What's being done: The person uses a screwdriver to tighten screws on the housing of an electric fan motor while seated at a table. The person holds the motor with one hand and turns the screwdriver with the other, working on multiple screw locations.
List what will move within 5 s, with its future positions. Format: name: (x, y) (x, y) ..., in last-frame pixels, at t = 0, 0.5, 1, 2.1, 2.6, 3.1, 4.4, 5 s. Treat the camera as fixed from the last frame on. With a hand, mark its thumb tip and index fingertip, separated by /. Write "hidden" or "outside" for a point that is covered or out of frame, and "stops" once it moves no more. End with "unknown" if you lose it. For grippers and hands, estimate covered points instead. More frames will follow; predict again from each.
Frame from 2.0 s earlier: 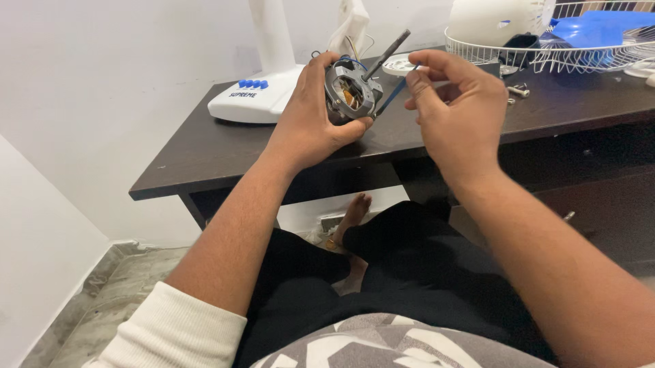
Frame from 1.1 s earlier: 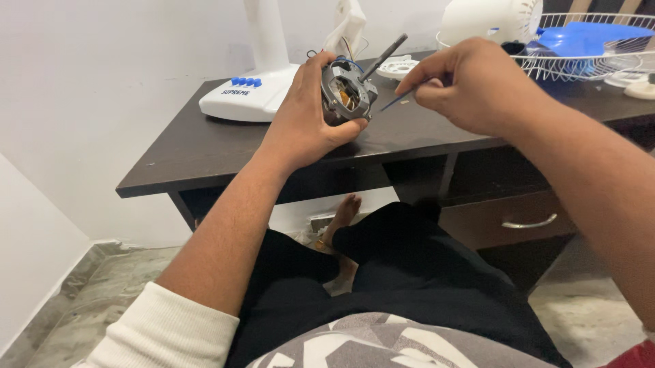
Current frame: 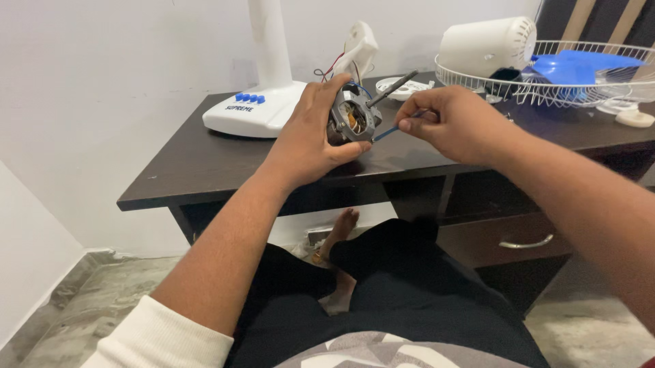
thin blue screwdriver: (394, 129) (391, 135) (391, 135) (390, 139) (388, 139) (389, 138) (385, 140) (385, 142)
left hand: (364, 152)/(347, 75) (373, 141)/(364, 71) (378, 131)/(368, 84) (379, 130)/(363, 88) (378, 131)/(363, 89) (372, 128)/(350, 82) (327, 137)/(314, 121) (331, 136)/(322, 122)
right hand: (399, 127)/(404, 129) (400, 137)/(391, 136) (398, 125)/(391, 136) (398, 138)/(393, 141) (393, 145)/(398, 147) (398, 141)/(390, 140) (395, 135)/(388, 138) (394, 145)/(382, 141)

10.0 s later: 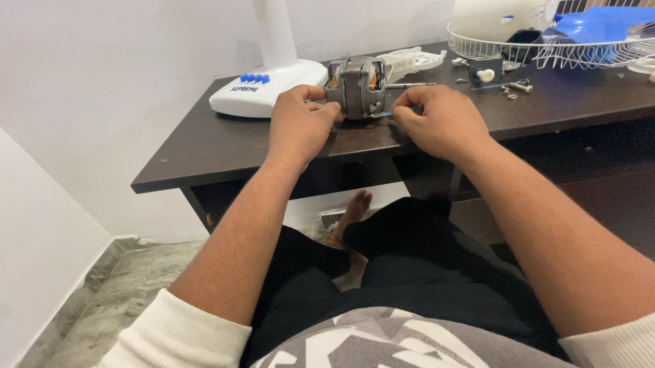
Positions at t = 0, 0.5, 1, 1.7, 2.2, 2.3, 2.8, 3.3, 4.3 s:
right hand: (398, 113)/(400, 116) (404, 118)/(393, 115) (399, 115)/(395, 112) (398, 109)/(397, 112) (405, 111)/(399, 111) (405, 112)/(402, 111) (380, 114)/(391, 116) (378, 120)/(387, 118) (380, 115)/(393, 124)

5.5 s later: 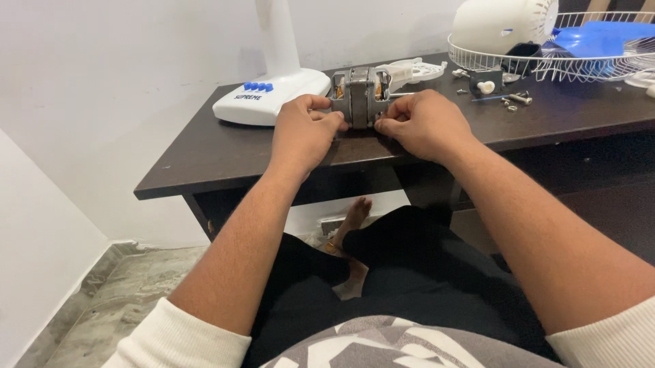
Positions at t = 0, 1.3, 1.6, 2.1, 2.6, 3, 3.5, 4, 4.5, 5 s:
metal electric fan motor: (359, 98) (360, 100) (361, 100) (362, 96) (376, 87) (371, 100) stops
left hand: (340, 114)/(331, 104) (339, 118)/(331, 107) (338, 118)/(330, 108) (359, 82)/(344, 63) (394, 87)/(382, 68) (376, 59)/(368, 75) (382, 73)/(356, 73) (382, 73)/(350, 75) (378, 72)/(354, 76) (374, 75)/(353, 82)
right hand: (378, 127)/(391, 131) (381, 129)/(392, 132) (383, 130)/(391, 133) (382, 127)/(393, 129) (385, 131)/(391, 132) (381, 133)/(392, 137) (385, 135)/(396, 137) stops

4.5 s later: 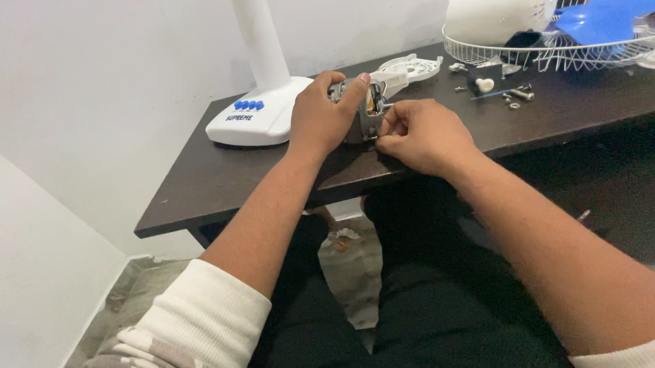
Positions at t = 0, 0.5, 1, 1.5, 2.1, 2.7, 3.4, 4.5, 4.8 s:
left hand: (366, 79)/(342, 82) (362, 82)/(341, 89) (365, 78)/(339, 82) (362, 80)/(338, 82) (361, 80)/(337, 81) (355, 80)/(339, 87) (355, 79)/(337, 83) (353, 82)/(337, 85) (344, 82)/(338, 85)

